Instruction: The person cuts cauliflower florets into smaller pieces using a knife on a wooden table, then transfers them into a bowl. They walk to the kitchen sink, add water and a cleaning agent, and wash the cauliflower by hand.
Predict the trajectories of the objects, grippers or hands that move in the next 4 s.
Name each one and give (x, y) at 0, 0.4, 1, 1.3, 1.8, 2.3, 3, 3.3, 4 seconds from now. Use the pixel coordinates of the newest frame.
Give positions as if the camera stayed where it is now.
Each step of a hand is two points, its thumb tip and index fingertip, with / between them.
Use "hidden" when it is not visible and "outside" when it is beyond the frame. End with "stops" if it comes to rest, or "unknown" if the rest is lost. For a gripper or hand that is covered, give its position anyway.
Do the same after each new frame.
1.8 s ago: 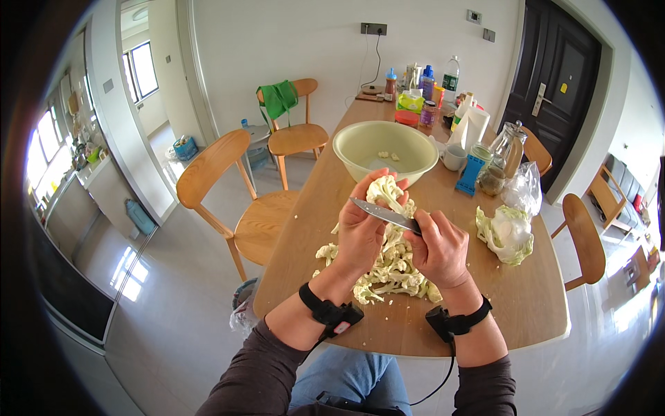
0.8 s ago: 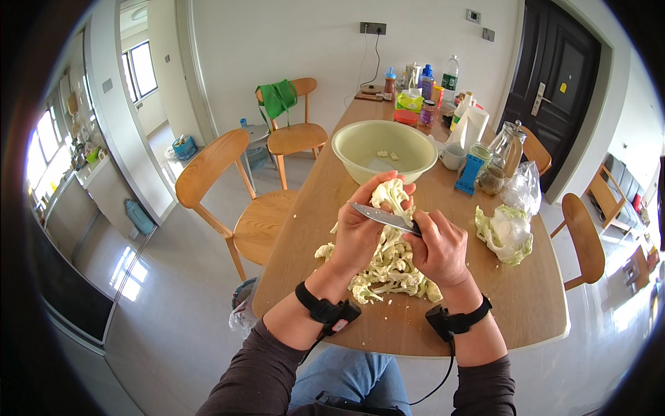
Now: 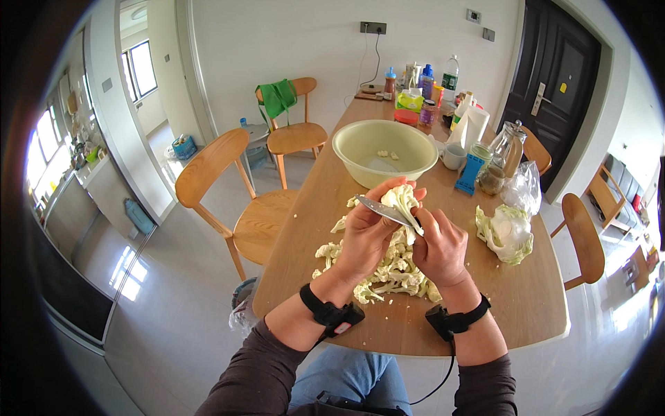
black-handled kitchen knife: (399, 217) (402, 216) (401, 213) (401, 210) (406, 208) (410, 194) (431, 189) stops
left hand: (400, 213)/(401, 177) (396, 211)/(392, 179) (395, 208)/(394, 179) (399, 210)/(396, 180) (398, 209)/(399, 182) (395, 202)/(402, 184) (395, 200)/(406, 191) (392, 202)/(405, 196) (398, 206)/(398, 195)
right hand: (408, 228)/(413, 209) (405, 227)/(415, 210) (407, 225)/(412, 211) (410, 225)/(413, 214) (409, 223)/(416, 214) (413, 212)/(416, 204) (418, 207)/(429, 205) (416, 213)/(423, 213) (411, 211)/(409, 209)

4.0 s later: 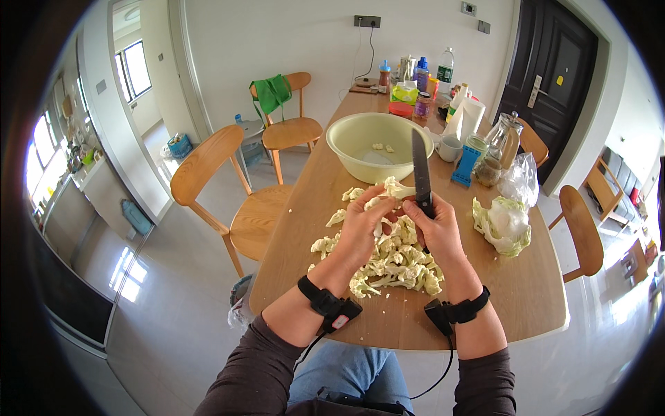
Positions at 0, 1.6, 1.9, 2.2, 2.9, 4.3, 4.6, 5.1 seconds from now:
black-handled kitchen knife: (423, 183) (410, 197) (410, 196) (406, 199) (405, 204) (412, 190) stops
left hand: (393, 199)/(393, 188) (379, 191)/(388, 186) (381, 192)/(391, 189) (385, 195)/(394, 192) (387, 195)/(395, 189) (389, 198)/(396, 192) (374, 183)/(383, 186) (393, 200)/(397, 191)
right hand: (406, 203)/(404, 201) (413, 209)/(418, 204) (411, 209)/(418, 204) (408, 211)/(415, 205) (406, 214)/(412, 204) (410, 207)/(416, 205) (415, 201)/(423, 205) (408, 206)/(416, 206)

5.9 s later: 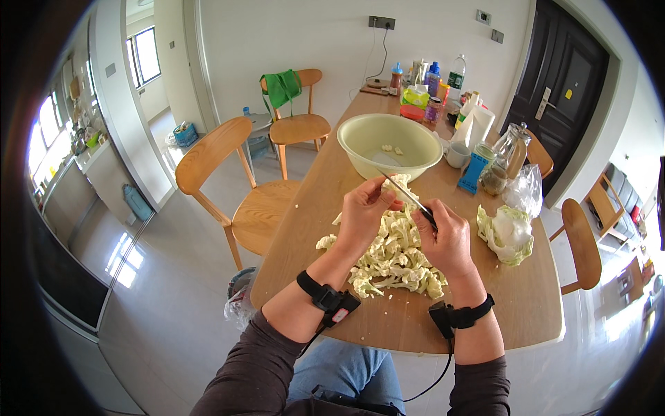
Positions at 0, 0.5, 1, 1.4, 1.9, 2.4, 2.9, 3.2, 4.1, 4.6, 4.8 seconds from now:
black-handled kitchen knife: (417, 203) (422, 197) (422, 199) (418, 202) (428, 195) (432, 196) (417, 202) (419, 207) (417, 204) (416, 199) (414, 198)
cauliflower floret: (397, 187) (392, 183) (398, 191) (410, 200) (399, 186) (390, 183) (400, 188) (405, 191) (416, 195) stops
left hand: (393, 190)/(395, 178) (389, 186)/(389, 174) (397, 192)/(400, 186) (406, 201)/(409, 194) (395, 189)/(397, 180) (389, 187)/(390, 179) (396, 191)/(395, 179) (399, 194)/(401, 178) (409, 200)/(415, 186) stops

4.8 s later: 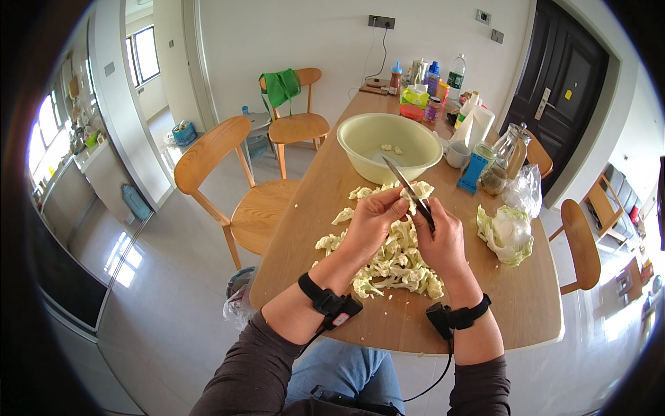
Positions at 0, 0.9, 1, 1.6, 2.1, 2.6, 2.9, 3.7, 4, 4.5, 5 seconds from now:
black-handled kitchen knife: (415, 198) (417, 206) (418, 206) (415, 193) (436, 186) (465, 186) (471, 218) (506, 283) (505, 290) stops
left hand: (408, 201)/(415, 188) (407, 201)/(416, 194) (407, 202)/(417, 193) (405, 202)/(415, 191) (400, 200)/(408, 188) (384, 190)/(386, 181) (375, 181)/(381, 178) (369, 177)/(375, 173) (360, 169)/(365, 164) (338, 224)/(343, 216) (323, 239)/(323, 227)
right hand: (414, 212)/(420, 208) (413, 213)/(423, 206) (413, 213)/(422, 207) (412, 210)/(419, 210) (430, 200)/(435, 208) (465, 204)/(472, 194) (478, 237)/(483, 222) (509, 300)/(517, 286) (499, 303)/(507, 289) (452, 320)/(458, 305) (432, 323)/(436, 308)

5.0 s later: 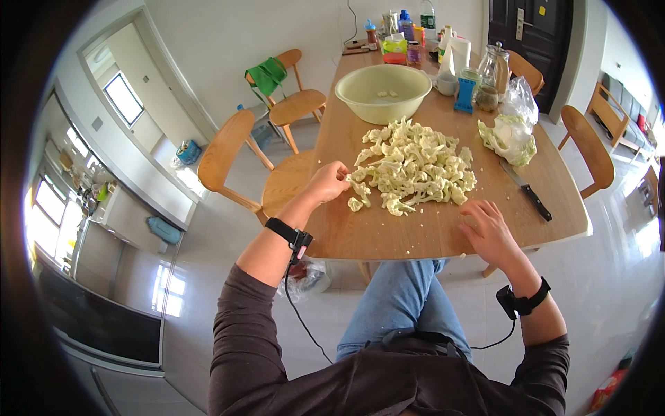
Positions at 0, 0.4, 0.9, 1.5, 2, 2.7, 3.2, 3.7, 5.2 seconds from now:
pile of cut cauliflower pieces: (412, 164) (412, 164) (412, 164) (412, 164) (412, 164) (412, 164) (412, 164) (412, 164) (417, 182)
left hand: (350, 184)/(347, 175) (352, 168)/(348, 163) (348, 178)/(341, 172) (257, 196)/(260, 195) (298, 187)/(300, 190) (281, 203)/(283, 203) (232, 154)/(233, 160) (196, 72)/(203, 82) (405, 133)/(413, 148)
right hand: (464, 227)/(465, 213) (471, 233)/(473, 219) (479, 251)/(481, 236) (536, 250)/(539, 237) (457, 264)/(458, 256) (496, 246)/(497, 243) (498, 245)/(498, 243) (538, 162)/(539, 163) (409, 131)/(416, 132)

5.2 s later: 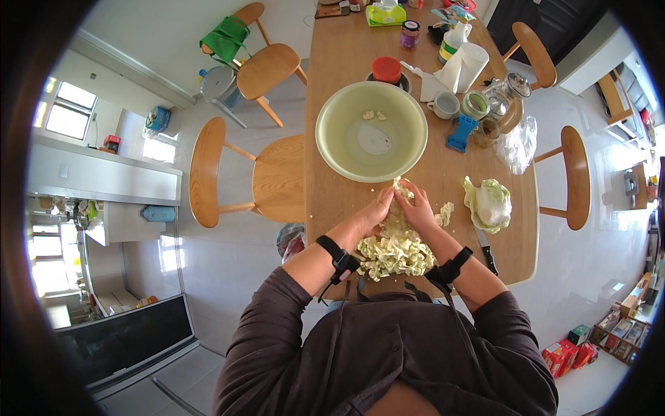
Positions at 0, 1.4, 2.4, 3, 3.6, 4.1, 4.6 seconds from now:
pile of cut cauliflower pieces: (396, 237) (395, 245) (397, 242) (393, 237) (400, 261) stops
left hand: (391, 189)/(397, 190) (386, 207)/(386, 204) (388, 239)/(369, 218) (403, 223)/(384, 211) (389, 149)/(369, 137) (382, 177)/(382, 175) (405, 210)/(404, 206)
right hand: (395, 194)/(402, 182) (410, 210)/(413, 199) (403, 240)/(419, 207) (386, 235)/(393, 202) (379, 162)/(392, 122) (419, 194)/(424, 185) (405, 214)/(411, 201)

